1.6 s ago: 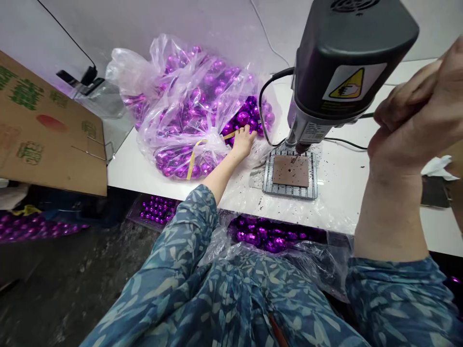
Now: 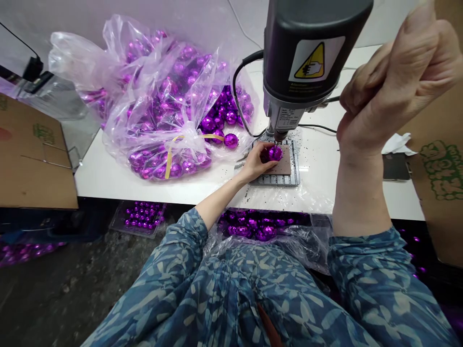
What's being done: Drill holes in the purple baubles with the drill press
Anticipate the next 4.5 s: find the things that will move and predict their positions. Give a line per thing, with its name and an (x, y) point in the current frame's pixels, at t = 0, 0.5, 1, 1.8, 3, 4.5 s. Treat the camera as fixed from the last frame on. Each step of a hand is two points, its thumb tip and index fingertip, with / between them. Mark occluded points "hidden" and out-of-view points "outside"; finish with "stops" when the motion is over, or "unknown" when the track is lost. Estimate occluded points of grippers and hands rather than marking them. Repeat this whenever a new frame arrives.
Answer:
shiny purple bauble: (231, 141) (231, 141) (231, 141) (231, 141) (237, 139) (275, 154)
metal drill press lever: (335, 99) (335, 98) (331, 106) (327, 117) (338, 94) (335, 100)
left hand: (278, 161)/(274, 145) (279, 166)/(274, 148) (279, 165)/(274, 149) (279, 165)/(274, 148) (241, 140)/(240, 132) (278, 165)/(273, 148)
right hand: (437, 13)/(383, 84) (433, 11)/(379, 84) (390, 82)/(374, 124) (340, 136)/(334, 150) outside/(379, 60) (429, 23)/(384, 90)

